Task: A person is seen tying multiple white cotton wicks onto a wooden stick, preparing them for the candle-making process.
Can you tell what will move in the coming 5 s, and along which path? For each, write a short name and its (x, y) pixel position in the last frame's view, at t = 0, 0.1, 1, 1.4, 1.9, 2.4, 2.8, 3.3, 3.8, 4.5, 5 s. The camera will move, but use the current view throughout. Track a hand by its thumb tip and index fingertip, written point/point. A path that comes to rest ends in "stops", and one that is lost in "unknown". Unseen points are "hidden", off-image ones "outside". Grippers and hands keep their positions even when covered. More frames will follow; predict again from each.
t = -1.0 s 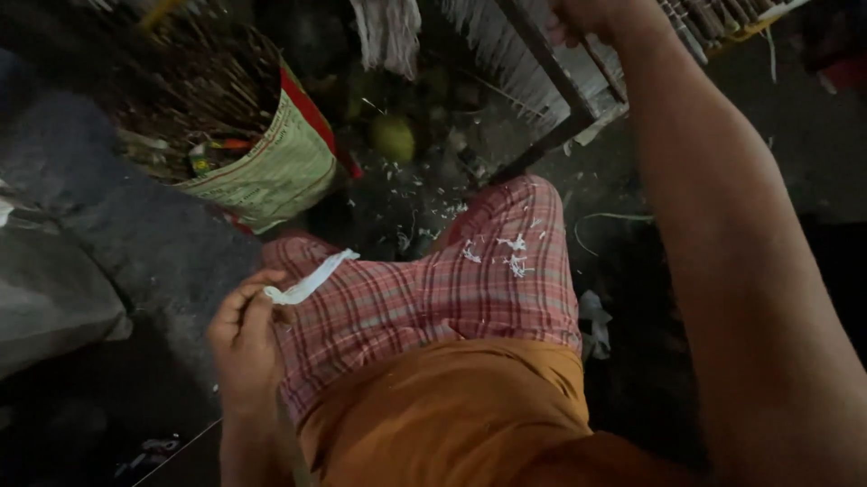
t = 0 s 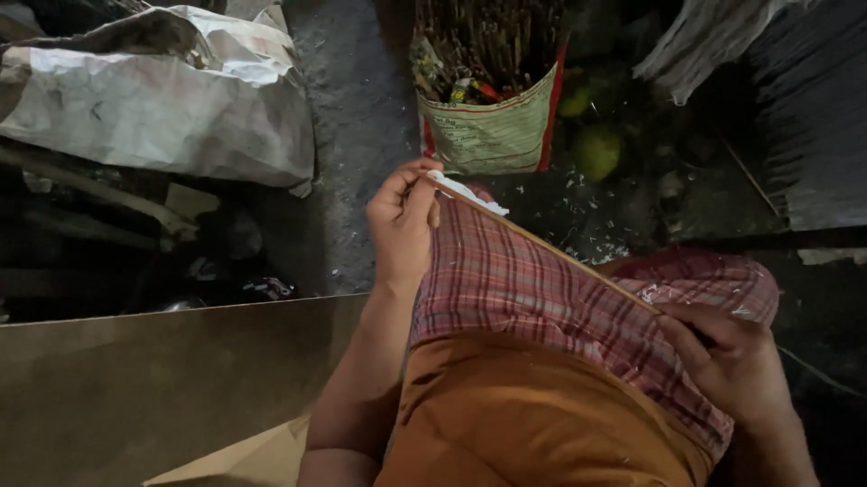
light brown wooden stick: (545, 245) (545, 243) (549, 236) (493, 181) outside outside outside (807, 121) (749, 122) (581, 117) (537, 127)
small bunch of white cotton wicks: (467, 193) (461, 194) (496, 204) (566, 253) (857, 64) outside outside (720, 266) (709, 257) (651, 215) (609, 230)
reddish stick with large bundle of white wicks: (711, 30) (711, 30) (711, 30) (711, 30) (711, 30) (711, 30) (740, 25) (619, 255) (589, 260) (581, 264) (555, 261)
left hand: (427, 178)/(441, 186) (417, 178)/(430, 187) (492, 201)/(501, 193) (542, 234)/(548, 237) (512, 248)/(520, 251) (517, 241)/(518, 257) (524, 246)/(531, 239) (582, 211)/(609, 221) (569, 260)/(505, 243) (553, 264)/(528, 237) (538, 218)/(539, 210)
right hand: (664, 328)/(661, 309) (668, 326)/(667, 308) (663, 317)/(651, 301) (586, 317)/(575, 300) (865, 135)/outside outside (865, 125)/(860, 133) (737, 316)/(722, 306) (724, 298)/(715, 290) (665, 280)/(662, 277) (631, 294)/(623, 279)

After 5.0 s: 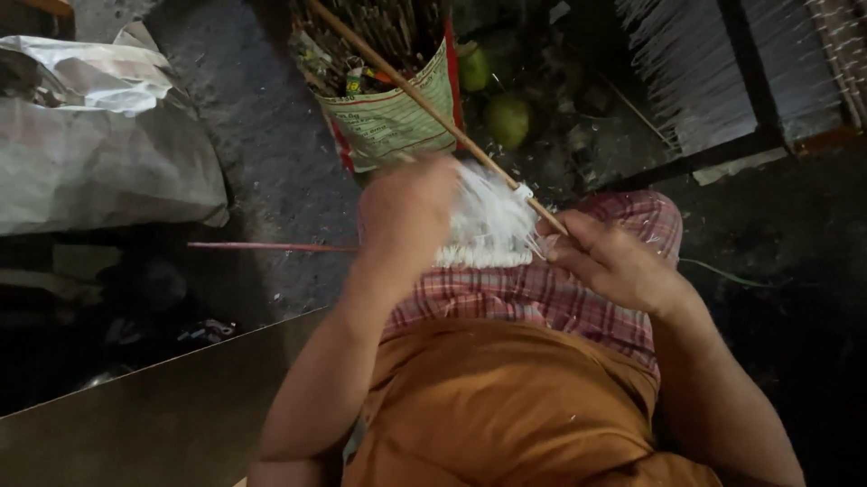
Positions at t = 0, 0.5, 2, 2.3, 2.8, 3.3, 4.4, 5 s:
light brown wooden stick: (428, 108) (526, 85) (548, 29) (549, 31) (535, 34) (534, 37) (538, 34) outside
small bunch of white cotton wicks: (520, 196) (554, 164) (567, 139) (569, 140) (564, 150) (567, 155) (567, 156) (594, 150)
reddish stick with large bundle of white wicks: (481, 237) (499, 220) (517, 192) (515, 191) (514, 195) (514, 198) (514, 199) (528, 193)
left hand: (451, 198)/(451, 191) (448, 212)/(425, 213) (471, 172)/(459, 127) (434, 158)/(434, 117) (443, 164)/(443, 121) (436, 169)/(454, 134) (432, 161)/(424, 115) (454, 128)/(404, 58)
right hand: (553, 252)/(543, 240) (594, 236)/(577, 223) (607, 214)/(599, 211) (607, 214)/(601, 209) (605, 224)/(597, 223) (605, 224)/(597, 224) (604, 232)/(596, 224) (630, 228)/(623, 223)

